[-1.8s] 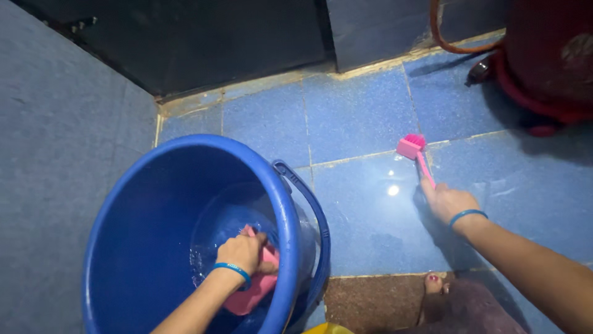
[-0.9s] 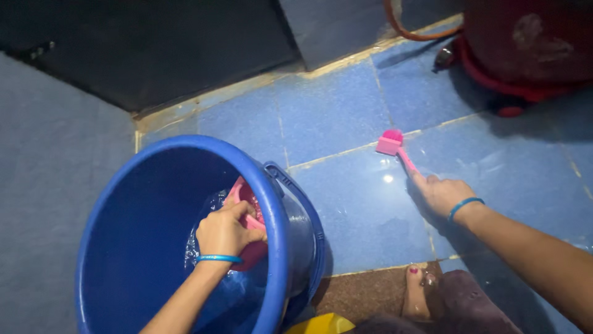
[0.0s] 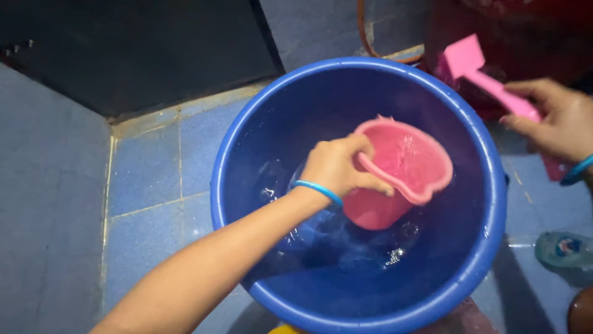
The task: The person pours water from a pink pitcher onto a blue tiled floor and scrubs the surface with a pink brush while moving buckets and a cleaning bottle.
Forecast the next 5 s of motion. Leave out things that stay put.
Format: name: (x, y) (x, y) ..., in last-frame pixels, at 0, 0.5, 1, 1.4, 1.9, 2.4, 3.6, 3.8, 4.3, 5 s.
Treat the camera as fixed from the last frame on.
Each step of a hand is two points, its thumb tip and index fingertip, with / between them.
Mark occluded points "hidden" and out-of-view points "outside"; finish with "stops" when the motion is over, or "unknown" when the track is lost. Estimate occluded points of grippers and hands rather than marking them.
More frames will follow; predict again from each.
pink plastic pitcher: (397, 173) (105, 165) outside (46, 296) (60, 263) (83, 310) (94, 267) stops
pink scrub brush: (489, 85) outside (189, 186) (214, 181) (241, 158) (256, 136) (209, 154) (198, 171) (173, 211) (146, 229)
large blue bucket: (359, 195) (362, 171) stops
left hand: (389, 194)/(367, 159) (97, 199)/(37, 170) outside (44, 312)/(12, 311) (61, 297)/(31, 294) (78, 333)/(69, 308) (90, 300)/(71, 289) (94, 298)/(74, 287) stops
right hand: (504, 121)/(512, 87) (299, 39)/outside (178, 190)/(193, 190) (227, 197)/(229, 183) (252, 172)/(258, 158) (262, 153)/(271, 158) (220, 172)/(225, 166) (196, 243)/(179, 235) (203, 217)/(194, 207) (190, 232)/(172, 228)

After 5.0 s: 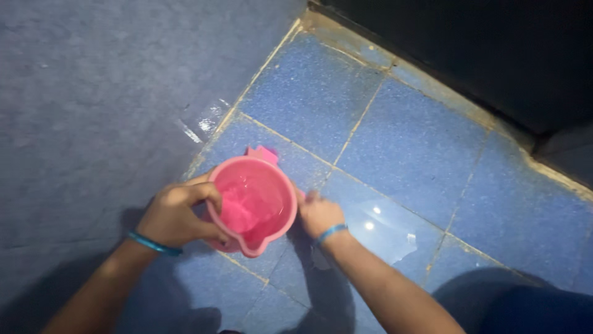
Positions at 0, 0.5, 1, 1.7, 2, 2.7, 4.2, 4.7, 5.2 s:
pink plastic pitcher: (251, 203) (254, 215) (367, 261) (260, 241) (235, 253) (315, 232) (191, 178) (198, 183) (190, 251)
pink scrub brush: (270, 159) (368, 181) (412, 176) (536, 225) (360, 113) (363, 155) (504, 174) (280, 190) (311, 203)
left hand: (229, 237)/(218, 206) (226, 254)/(214, 219) (374, 257)/(374, 224) (235, 266)/(237, 231) (208, 275)/(211, 244) (313, 216)/(312, 200) (180, 223)/(152, 194) (184, 232)/(157, 204) (167, 299)/(136, 261)
right hand: (310, 203)/(294, 181) (375, 230)/(378, 203) (423, 213)/(429, 193) (512, 235)/(515, 231) (373, 141)/(373, 124) (383, 183)/(388, 166) (479, 185)/(490, 180) (296, 220)/(290, 197) (329, 239)/(332, 220)

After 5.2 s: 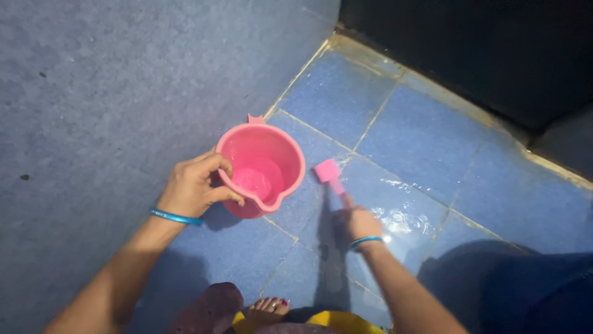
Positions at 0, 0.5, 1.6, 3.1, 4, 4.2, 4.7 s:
pink plastic pitcher: (258, 169) (292, 180) (330, 193) (327, 172) (281, 177) (259, 190) (232, 191)
pink scrub brush: (334, 181) (410, 186) (469, 214) (335, 198) (397, 182) (505, 224) (312, 187)
left hand: (243, 198)/(227, 171) (276, 203)/(268, 167) (329, 208)/(317, 178) (319, 186)/(310, 164) (271, 195)/(252, 172) (248, 202)/(228, 181) (218, 210)/(203, 190)
right hand: (349, 211)/(351, 196) (407, 209)/(409, 215) (465, 233)/(439, 238) (342, 236)/(343, 217) (391, 214)/(398, 206) (475, 227)/(485, 229) (320, 217)/(325, 220)

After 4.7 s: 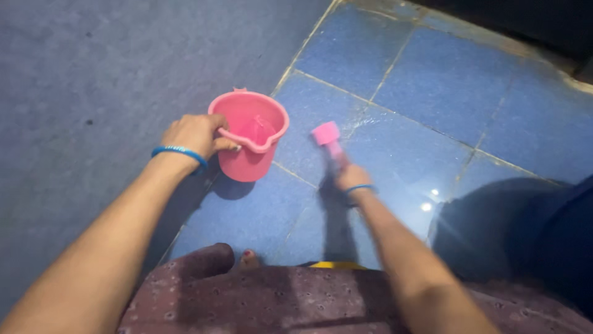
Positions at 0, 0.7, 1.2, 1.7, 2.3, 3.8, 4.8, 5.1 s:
pink plastic pitcher: (247, 134) (199, 150) (216, 130) (221, 140) (227, 134) (237, 139) (248, 141) (270, 124)
pink scrub brush: (332, 145) (348, 116) (391, 100) (333, 126) (322, 139) (438, 123) (340, 172) (405, 150)
left hand: (236, 149)/(223, 133) (193, 164)/(177, 145) (206, 149)/(191, 130) (210, 160)/(196, 139) (215, 153)/(201, 133) (224, 159)/(211, 138) (241, 154)/(230, 132) (255, 140)/(242, 122)
right hand: (340, 172)/(346, 176) (350, 134)/(357, 130) (387, 125)/(390, 121) (345, 156)/(348, 153) (337, 168)/(340, 170) (419, 145)/(425, 148) (362, 200)/(360, 198) (408, 181)/(412, 192)

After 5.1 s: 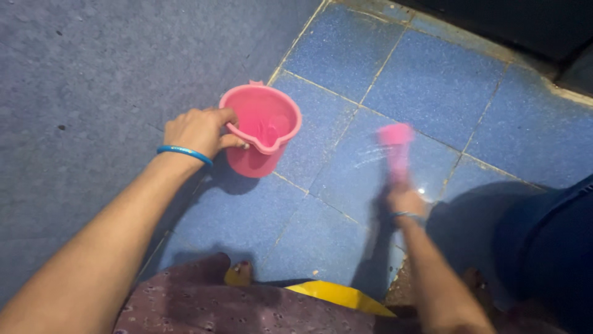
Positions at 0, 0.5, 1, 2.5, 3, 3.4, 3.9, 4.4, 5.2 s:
pink plastic pitcher: (260, 128) (257, 143) (247, 145) (197, 139) (200, 136) (203, 140) (210, 140) (203, 144) (214, 143)
pink scrub brush: (397, 150) (327, 152) (315, 141) (355, 82) (248, 171) (389, 111) (354, 114) (246, 165) (250, 185)
left hand: (245, 144)/(231, 125) (246, 156)/(233, 134) (237, 158)/(224, 136) (185, 161)/(166, 139) (188, 156)/(171, 137) (194, 159)/(176, 136) (195, 159)/(178, 137) (189, 163)/(173, 138) (200, 163)/(186, 138)
right hand: (400, 182)/(403, 192) (336, 179)/(339, 175) (327, 166)/(331, 153) (349, 104)/(352, 103) (256, 200)/(261, 182) (383, 134)/(386, 150) (353, 137)/(361, 151) (259, 181)/(254, 167) (276, 210)/(274, 194)

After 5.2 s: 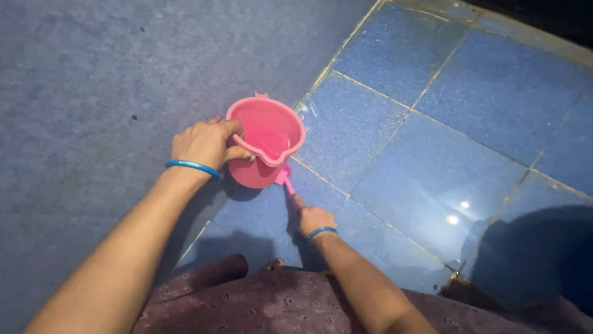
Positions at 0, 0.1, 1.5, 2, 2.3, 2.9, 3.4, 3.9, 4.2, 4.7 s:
pink plastic pitcher: (264, 140) (273, 138) (296, 143) (294, 153) (299, 152) (298, 170) (297, 156) (323, 170) (307, 175) (299, 188)
pink scrub brush: (288, 184) (319, 168) (321, 194) (508, 171) (360, 157) (361, 200) (427, 208) (491, 229) (349, 223) (369, 226)
left hand: (250, 158)/(238, 133) (256, 159)/(244, 132) (281, 158)/(270, 132) (285, 166)/(275, 135) (288, 167)/(278, 135) (295, 179)/(288, 150) (295, 167)/(288, 138) (311, 181)/(303, 152) (300, 189)/(292, 160) (291, 201)/(285, 170)
right hand: (312, 211)/(311, 195) (334, 204)/(334, 187) (334, 239)/(332, 211) (491, 191)/(502, 189) (382, 178)/(382, 164) (376, 232)/(375, 213) (426, 251)/(433, 247) (474, 260)/(491, 250) (367, 257)/(368, 238) (372, 256)/(377, 249)

